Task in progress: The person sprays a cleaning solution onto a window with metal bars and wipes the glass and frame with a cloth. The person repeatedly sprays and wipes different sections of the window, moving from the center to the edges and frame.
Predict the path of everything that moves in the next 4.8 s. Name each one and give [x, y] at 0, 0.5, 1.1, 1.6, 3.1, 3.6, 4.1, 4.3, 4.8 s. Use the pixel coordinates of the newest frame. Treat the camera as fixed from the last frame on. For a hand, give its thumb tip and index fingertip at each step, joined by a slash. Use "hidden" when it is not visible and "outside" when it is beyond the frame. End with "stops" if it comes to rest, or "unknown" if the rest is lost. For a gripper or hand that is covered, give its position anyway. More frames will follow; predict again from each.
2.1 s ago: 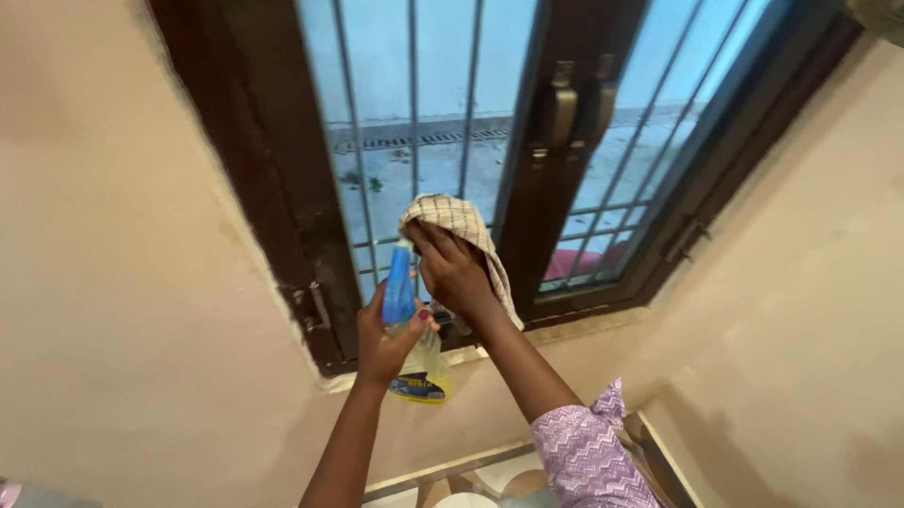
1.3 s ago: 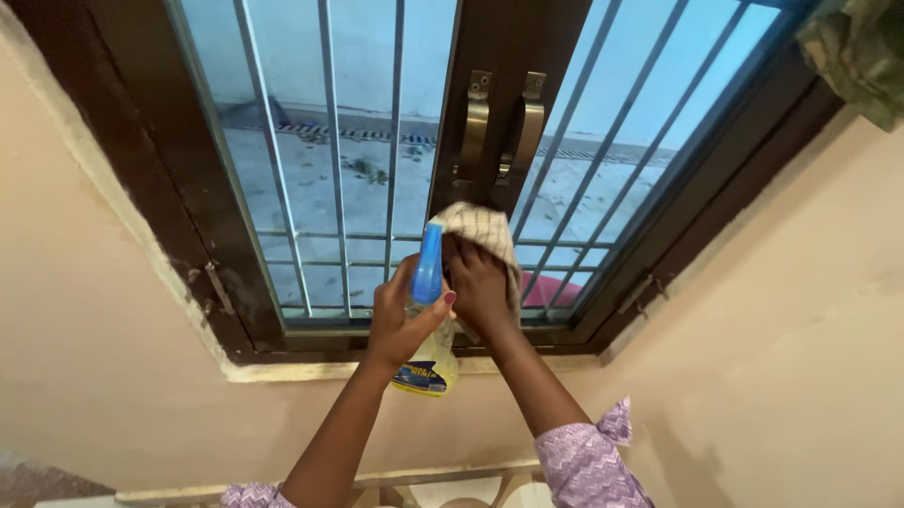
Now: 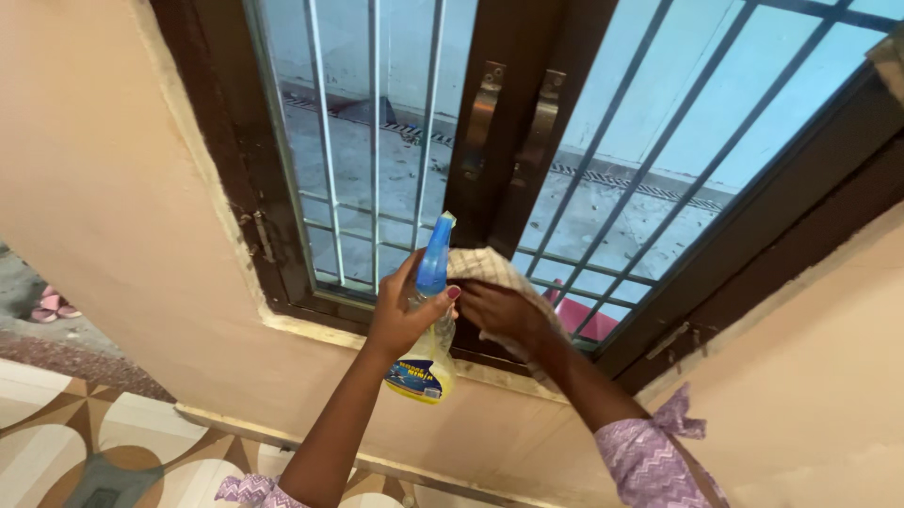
spray bottle with blue nozzle: [427, 325] [419, 331] [407, 328] [402, 333] [396, 263] [407, 287] [454, 306] [456, 284] [484, 328]
checked cloth: [497, 282] [498, 265] [505, 227] [492, 305] [483, 253] [487, 255] [474, 235] [449, 312] [441, 272]
left hand: [454, 292]/[446, 256] [449, 299]/[441, 265] [433, 305]/[429, 266] [432, 306]/[428, 270] [429, 253]/[419, 218] [442, 280]/[430, 226] [465, 265]/[459, 226] [477, 279]/[469, 232] [474, 258]/[473, 212]
right hand: [470, 316]/[462, 300] [463, 288]/[459, 267] [459, 250]/[461, 226] [462, 325]/[448, 305] [440, 272]/[452, 239] [437, 262]/[452, 226] [431, 314]/[454, 237] [441, 300]/[462, 228] [497, 297]/[505, 250]

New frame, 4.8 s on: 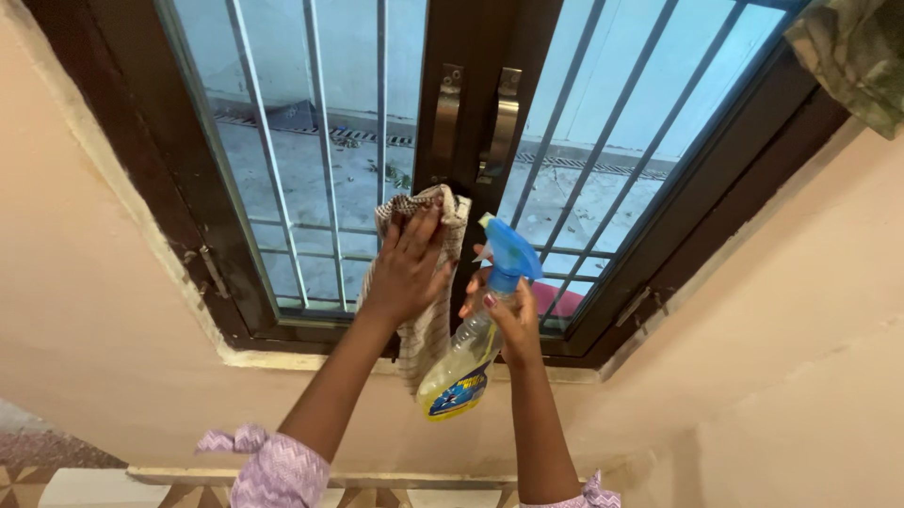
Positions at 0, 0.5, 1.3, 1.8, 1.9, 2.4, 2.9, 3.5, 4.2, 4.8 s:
spray bottle with blue nozzle: [477, 332] [487, 330] [514, 330] [522, 334] [522, 335] [525, 335] [527, 348] [514, 322] [541, 298] [605, 328]
checked cloth: [422, 282] [408, 291] [434, 309] [456, 268] [453, 281] [457, 269] [448, 296] [454, 260] [462, 273] [531, 248]
left hand: [453, 263]/[446, 218] [441, 269]/[465, 249] [468, 289]/[489, 258] [491, 250]/[499, 210] [482, 264]/[492, 226] [487, 244]/[494, 204] [487, 286]/[482, 249] [492, 246]/[499, 207] [491, 266]/[502, 244] [553, 221]/[551, 189]
right hand: [487, 300]/[484, 252] [492, 289]/[491, 262] [545, 287]/[518, 263] [554, 306]/[524, 274] [555, 306]/[525, 274] [549, 304]/[522, 271] [554, 318]/[525, 289] [536, 283]/[507, 258] [574, 256]/[554, 235] [649, 302]/[609, 270]

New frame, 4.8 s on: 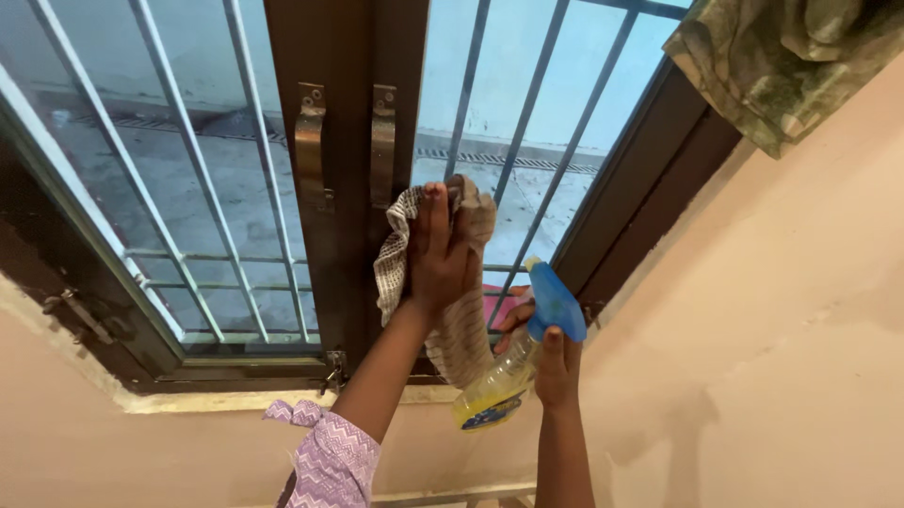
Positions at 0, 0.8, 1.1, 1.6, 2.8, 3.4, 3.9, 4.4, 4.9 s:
spray bottle with blue nozzle: [517, 357] [508, 320] [558, 336] [556, 350] [544, 318] [550, 322] [535, 322] [532, 321] [547, 327]
checked cloth: [444, 271] [431, 292] [472, 291] [462, 281] [457, 273] [484, 274] [468, 275] [471, 274] [487, 277]
left hand: [467, 240]/[461, 206] [445, 257]/[439, 231] [528, 271]/[538, 239] [495, 249]/[490, 216] [496, 237]/[479, 207] [547, 253]/[545, 230] [523, 246]/[513, 223] [533, 258]/[526, 235] [544, 256]/[532, 224]
right hand: [556, 330]/[524, 292] [526, 268]/[502, 256] [606, 301]/[584, 260] [599, 323]/[566, 285] [575, 289]/[554, 256] [585, 295]/[563, 263] [570, 298]/[550, 260] [568, 300]/[547, 266] [583, 305]/[564, 268]

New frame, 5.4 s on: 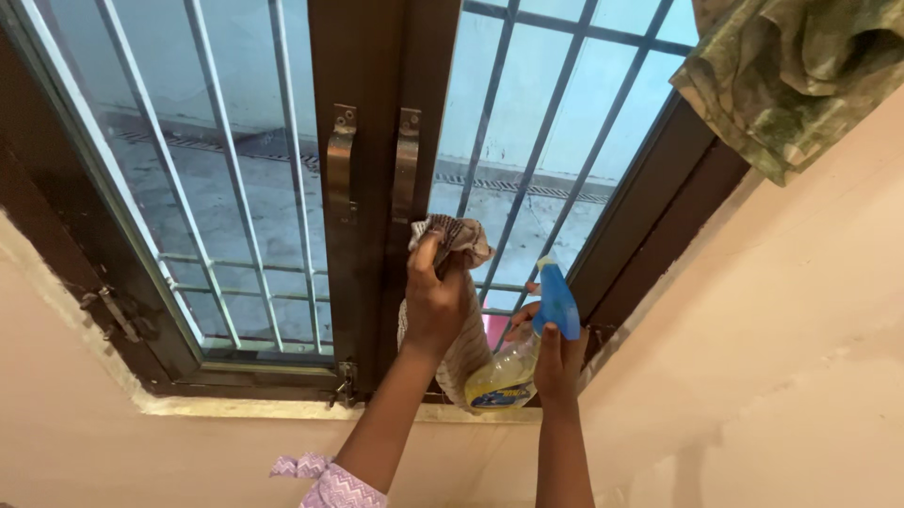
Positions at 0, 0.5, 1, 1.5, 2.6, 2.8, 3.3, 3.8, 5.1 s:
spray bottle with blue nozzle: [523, 347] [517, 347] [548, 343] [561, 352] [561, 351] [544, 354] [528, 351] [555, 354] [579, 363]
checked cloth: [451, 296] [442, 296] [485, 286] [513, 284] [514, 291] [496, 289] [468, 284] [513, 292] [519, 301]
left hand: [461, 261]/[459, 249] [468, 302]/[465, 261] [515, 283]/[521, 245] [539, 290]/[542, 260] [555, 306]/[564, 281] [534, 289]/[531, 275] [511, 281]/[488, 250] [552, 305]/[562, 285] [548, 305]/[557, 284]
right hand: [551, 322]/[533, 288] [544, 323]/[525, 293] [580, 332]/[562, 292] [594, 339]/[578, 296] [595, 328]/[577, 297] [580, 335]/[569, 293] [555, 334]/[537, 298] [588, 337]/[569, 302] [619, 343]/[590, 317]

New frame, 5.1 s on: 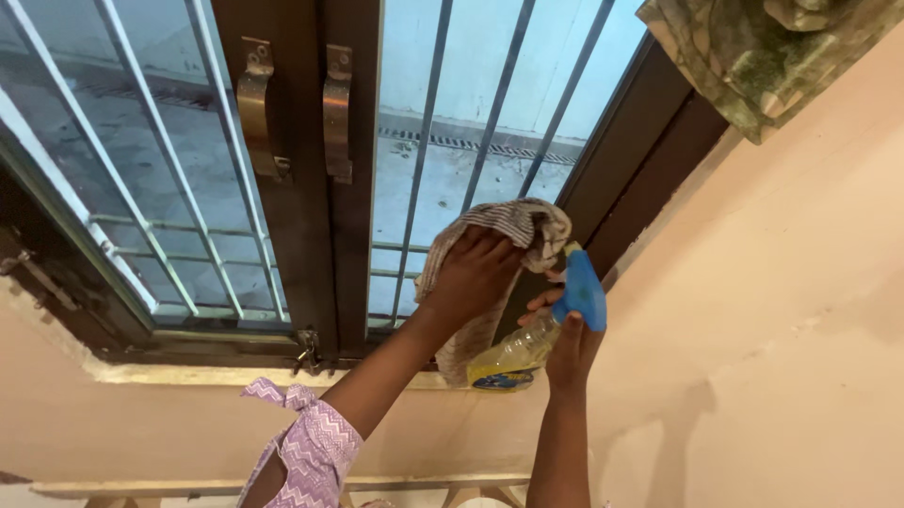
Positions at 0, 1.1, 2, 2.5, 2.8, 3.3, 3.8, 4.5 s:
spray bottle with blue nozzle: [538, 332] [506, 342] [523, 377] [535, 373] [539, 367] [518, 365] [504, 375] [511, 368]
checked cloth: [482, 268] [426, 302] [484, 269] [423, 276] [457, 278] [453, 286] [422, 284] [465, 279]
left hand: [512, 271]/[521, 250] [453, 269]/[446, 250] [513, 270]/[519, 254] [448, 253]/[434, 225] [489, 269]/[487, 241] [480, 265]/[473, 233] [459, 258]/[448, 235] [501, 265]/[496, 242]
right hand: [578, 312]/[554, 285] [525, 292]/[505, 281] [558, 348]/[541, 325] [567, 349]/[544, 321] [575, 349]/[551, 310] [548, 337]/[520, 317] [527, 352]/[506, 316] [536, 345]/[514, 312]

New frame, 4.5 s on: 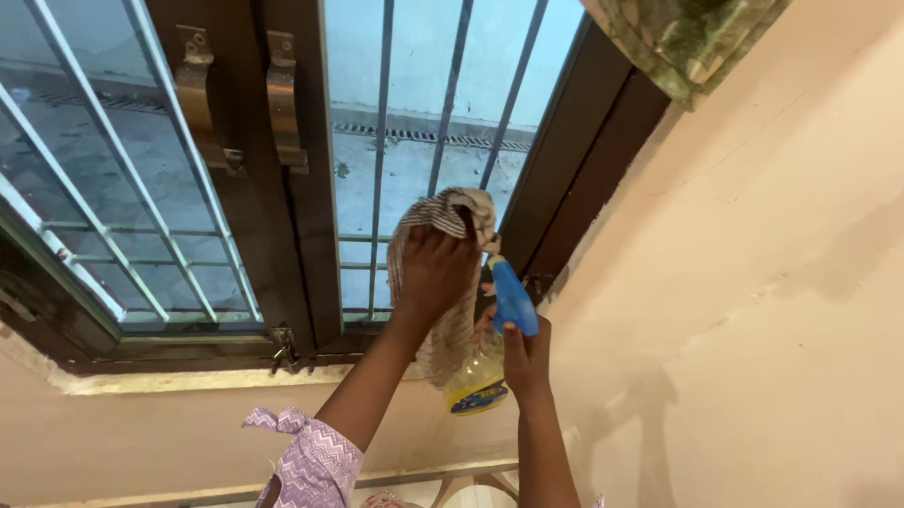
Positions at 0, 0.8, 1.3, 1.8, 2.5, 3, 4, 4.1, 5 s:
spray bottle with blue nozzle: [489, 349] [506, 344] [503, 342] [494, 341] [531, 346] [477, 325] [514, 324] [505, 324] [502, 331]
checked cloth: [442, 265] [421, 256] [443, 259] [394, 265] [459, 262] [399, 255] [465, 254] [455, 254] [437, 254]
left hand: [476, 250]/[470, 227] [458, 243]/[448, 232] [475, 251]/[475, 221] [417, 233]/[406, 204] [497, 261]/[501, 221] [424, 249]/[419, 218] [494, 251]/[498, 224] [482, 251]/[487, 220] [470, 242]/[470, 220]
right hand: [510, 323]/[490, 294] [526, 320]/[501, 296] [525, 315]/[500, 293] [516, 313]/[491, 302] [560, 321]/[535, 291] [493, 292]/[478, 265] [544, 288]/[521, 263] [534, 291]/[515, 262] [530, 298]/[506, 276]

